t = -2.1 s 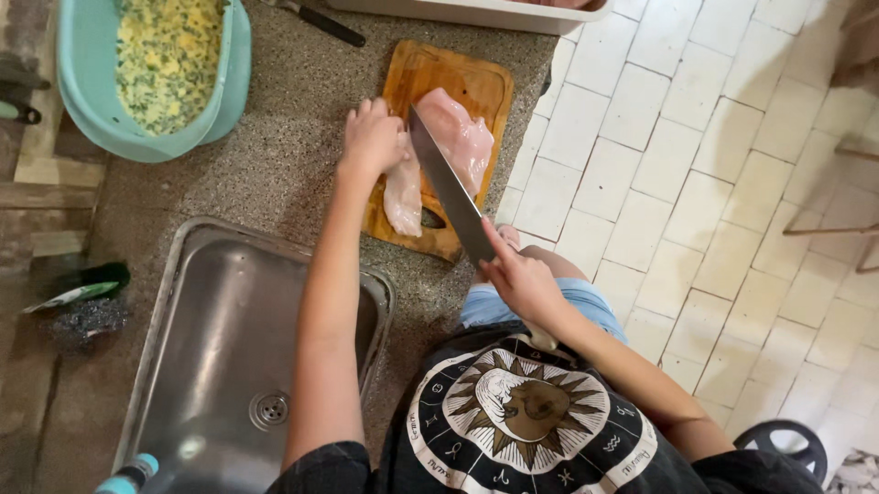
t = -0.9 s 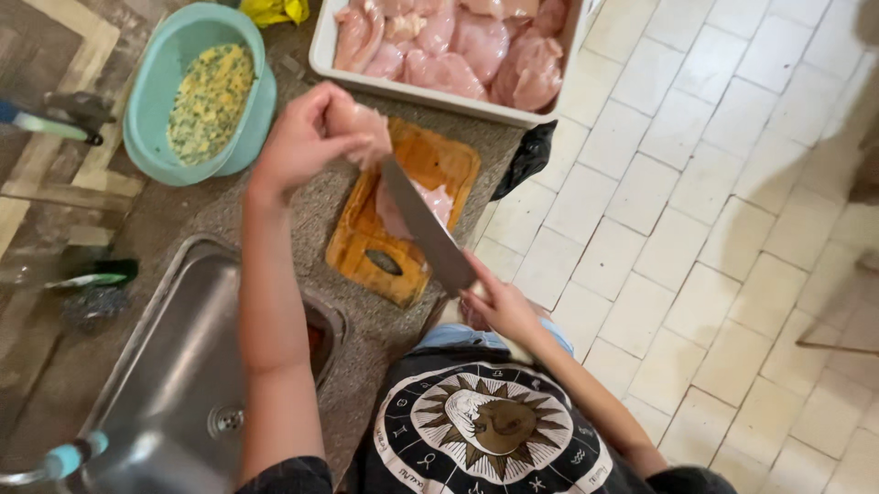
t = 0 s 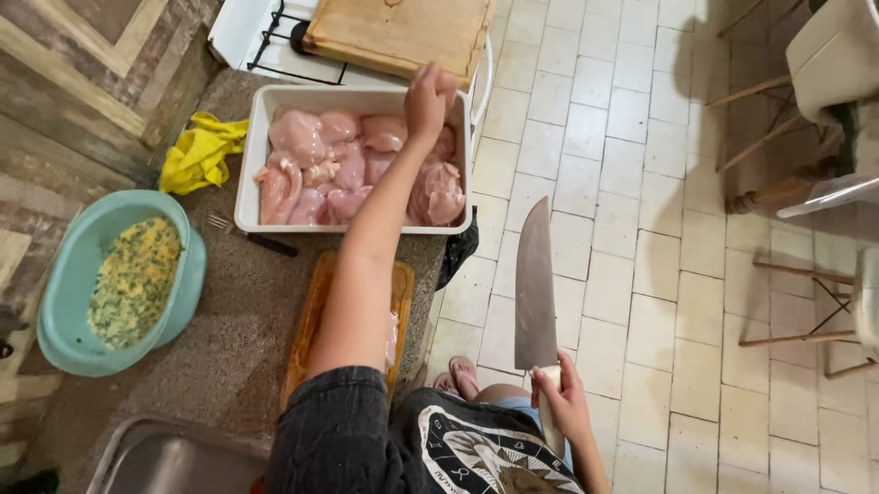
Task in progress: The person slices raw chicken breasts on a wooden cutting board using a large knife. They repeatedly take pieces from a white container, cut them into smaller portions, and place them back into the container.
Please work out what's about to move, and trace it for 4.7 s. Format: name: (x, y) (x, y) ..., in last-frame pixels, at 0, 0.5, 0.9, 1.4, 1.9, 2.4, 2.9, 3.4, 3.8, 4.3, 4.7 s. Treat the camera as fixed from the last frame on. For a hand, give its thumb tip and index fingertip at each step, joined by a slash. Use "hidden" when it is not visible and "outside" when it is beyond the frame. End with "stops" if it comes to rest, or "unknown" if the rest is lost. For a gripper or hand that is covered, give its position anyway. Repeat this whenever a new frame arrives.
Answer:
large knife with white handle: (537, 327) (510, 311) (445, 336) (414, 335) (394, 330) (386, 321) (374, 295) (340, 286) (358, 301) (388, 335) (420, 363)
pink chicken breast: (391, 338) (360, 330) (367, 310) (354, 319) (346, 325) (351, 318) (349, 312) (345, 318) (349, 321) (346, 313) (349, 311)
thin chicken slice: (442, 110) (439, 139) stops
left hand: (437, 92)/(444, 81) (327, 301)/(316, 293) (388, 331)/(354, 299) (361, 362)/(361, 338) (344, 318)/(325, 300) (352, 311)/(332, 292) stops
right hand: (536, 371)/(542, 348) (520, 353)/(528, 309) (480, 363)/(461, 323) (437, 359)/(421, 318) (418, 361)/(403, 319) (408, 347)/(393, 307) (399, 317)/(377, 281) (369, 310)/(344, 276) (388, 328)/(367, 288) (417, 366)/(400, 324) (455, 387)/(428, 345)

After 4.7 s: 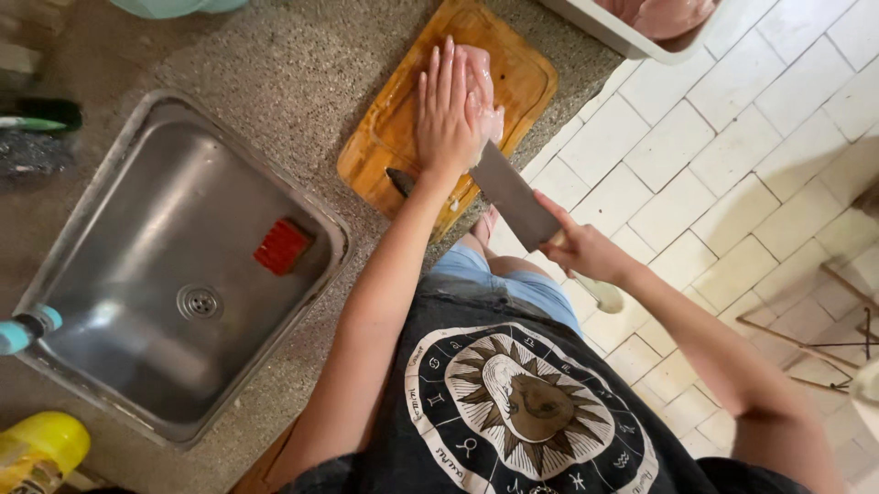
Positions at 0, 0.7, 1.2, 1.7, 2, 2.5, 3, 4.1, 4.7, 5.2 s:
large knife with white handle: (519, 206) (534, 259) (517, 261) (474, 203) (468, 192) (456, 116) (525, 269) (559, 270) (531, 241) (526, 210)
pink chicken breast: (472, 99) (466, 105) (465, 107) (474, 105) (473, 104) (484, 112) hidden (486, 112) (489, 100) (486, 111)
thin chicken slice: hidden hidden hidden hidden hidden (414, 108) (488, 72) hidden hidden hidden
left hand: (470, 95)/(461, 53) (477, 137)/(465, 101) (427, 124)/(407, 78) (438, 84)/(427, 70) (440, 84)/(429, 69) (428, 104)/(416, 80) (503, 5)/outside (482, 81)/(467, 63) (469, 156)/(493, 121) (502, 111)/(512, 75)
right hand: (544, 251)/(538, 191) (578, 311)/(540, 273) (519, 318)/(533, 266) (471, 254)/(486, 205) (469, 240)/(481, 190) (452, 166)/(464, 105) (522, 320)/(544, 267) (546, 315)/(559, 283) (525, 288)/(554, 238) (520, 255)/(547, 198)

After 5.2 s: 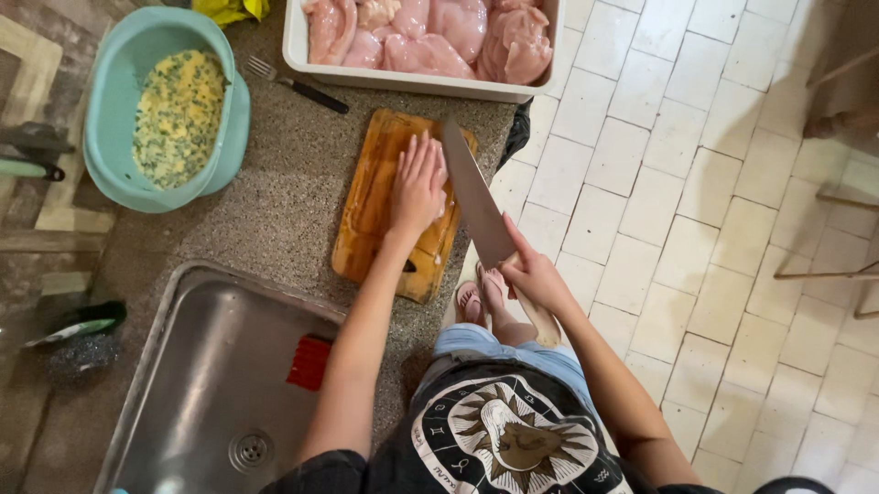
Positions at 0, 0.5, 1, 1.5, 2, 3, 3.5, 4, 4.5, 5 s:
large knife with white handle: (489, 233) (495, 214) (471, 238) (466, 223) (442, 186) (443, 215) (469, 252) (536, 290) (525, 292) (487, 279)
pink chicken breast: (427, 176) (421, 170) (399, 194) (395, 189) (394, 186) (384, 192) (398, 197) (412, 209) (405, 206) (398, 202)
left hand: (441, 172)/(437, 145) (446, 172)/(442, 141) (422, 209)/(413, 173) (421, 199)/(406, 172) (417, 203)/(407, 170) (416, 194)/(398, 169) (413, 194)/(397, 170) (412, 190)/(404, 166) (370, 201)/(362, 173) (370, 208)/(361, 190)
right hand: (501, 270)/(501, 217) (508, 247)/(505, 196) (492, 273)/(483, 225) (485, 257)/(474, 210) (470, 214)/(451, 169) (466, 245)/(454, 199) (501, 284)/(482, 236) (572, 303)/(534, 264) (555, 329)/(540, 278) (501, 324)/(501, 270)

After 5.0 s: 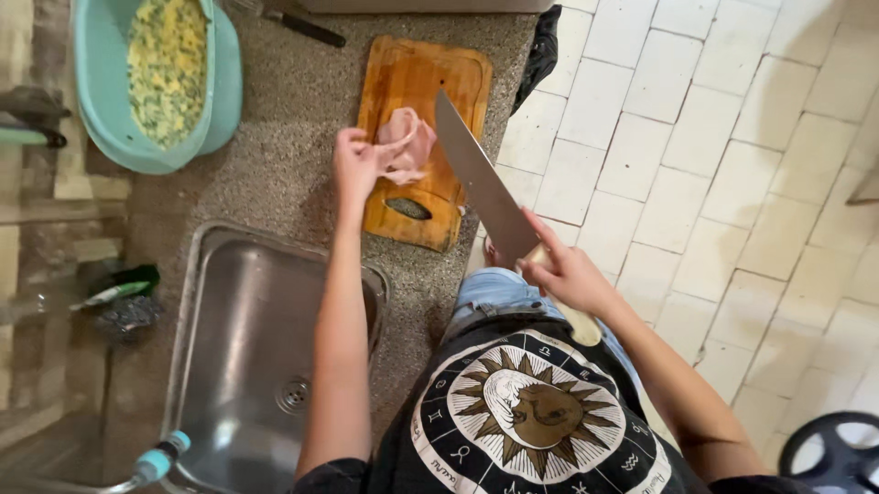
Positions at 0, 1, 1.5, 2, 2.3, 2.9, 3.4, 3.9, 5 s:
large knife with white handle: (505, 222) (453, 209) (413, 144) (455, 162) (522, 140) (632, 173) (575, 151) (532, 166) (564, 133)
pink chicken breast: (407, 144) (420, 123) (420, 116) (437, 134) (437, 134) (437, 134) (437, 137) (437, 145) (432, 143)
small chicken slice: hidden hidden hidden (338, 142) (381, 88) outside hidden hidden hidden
left hand: (377, 154)/(365, 134) (411, 126)/(399, 117) (397, 123)/(382, 111) (346, 135)/(327, 126) (394, 94)/(369, 66) outside (444, 198)/(438, 189) (419, 201)/(414, 188) (448, 171)/(431, 132)
right hand: (521, 271)/(520, 212) (454, 247)/(461, 195) (418, 194)/(426, 141) (477, 212)/(480, 159) (531, 206)/(552, 155) (624, 229)/(660, 187) (600, 207)/(609, 153) (571, 204)/(558, 157) (590, 183)/(591, 133)

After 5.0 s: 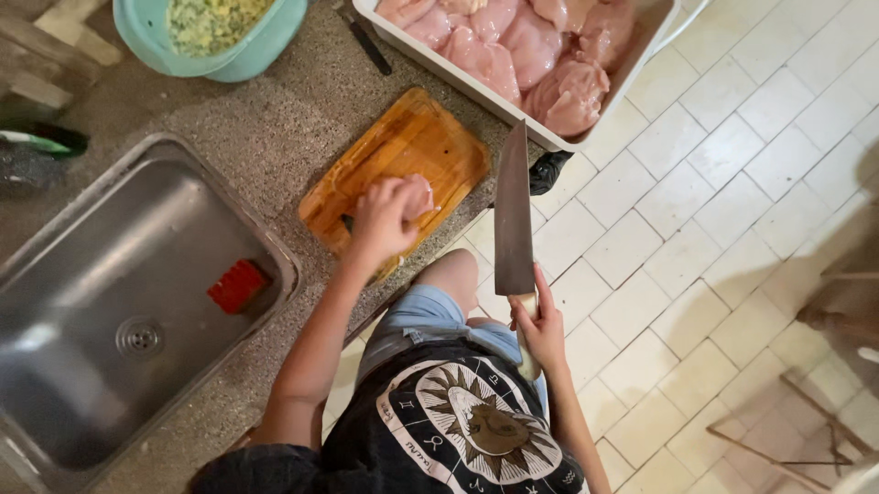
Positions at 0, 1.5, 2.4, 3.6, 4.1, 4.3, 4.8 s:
large knife with white handle: (515, 254) (556, 275) (563, 269) (500, 252) (483, 265) (465, 262) (429, 195)
peach-colored chicken breast: (563, 11) (563, 11) (574, 2) (427, 161) (430, 152) (410, 167) (416, 169)
left hand: (409, 226)/(415, 188) (549, 38)/(570, 22) outside (428, 216)/(438, 185) (406, 185)/(415, 163) (396, 159)/(394, 147) (395, 176)/(402, 152)
right hand: (513, 305)/(535, 267) (539, 309)/(575, 286) (539, 309)/(576, 289) (497, 304)/(522, 268) (484, 313)/(506, 273) (469, 308)/(488, 267) (431, 235)/(443, 190)

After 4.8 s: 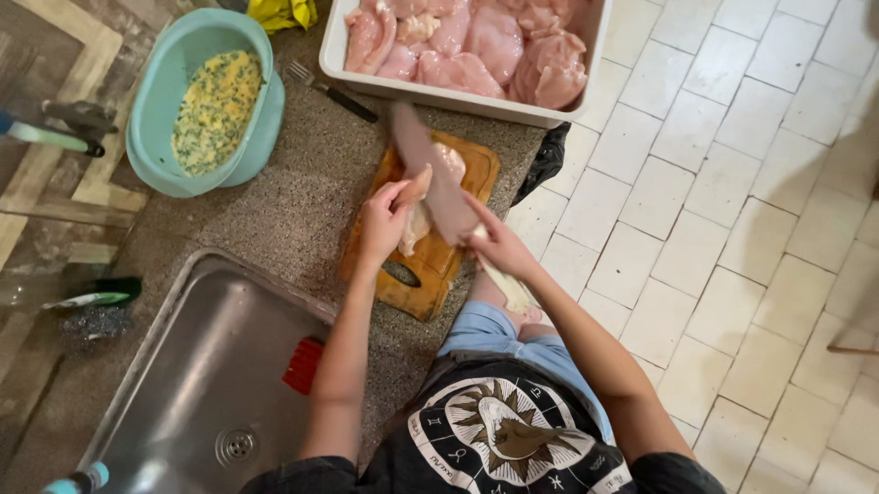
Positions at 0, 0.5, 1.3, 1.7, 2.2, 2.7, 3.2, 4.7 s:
large knife with white handle: (450, 210) (420, 212) (430, 230) (440, 228) (426, 216) (424, 247) (526, 275) (534, 270)
peach-colored chicken breast: (429, 192) (418, 193) (445, 193) (441, 172) (436, 197) (436, 197) (436, 197) (418, 201)
peach-colored chicken slice: hidden hidden hidden hidden (396, 133) (441, 83) outside (562, 2)
left hand: (412, 205)/(410, 181) (404, 200)/(405, 177) (441, 196)/(436, 165) (442, 163)/(431, 131) (395, 138)/(386, 114) (438, 90)/(433, 68) outside (422, 260)/(433, 227)
right hand: (466, 246)/(462, 200) (442, 245)/(434, 205) (456, 253)/(441, 215) (466, 247)/(445, 213) (455, 238)/(438, 201) (456, 270)/(436, 219) (542, 306)/(542, 259) (552, 309)/(554, 259)

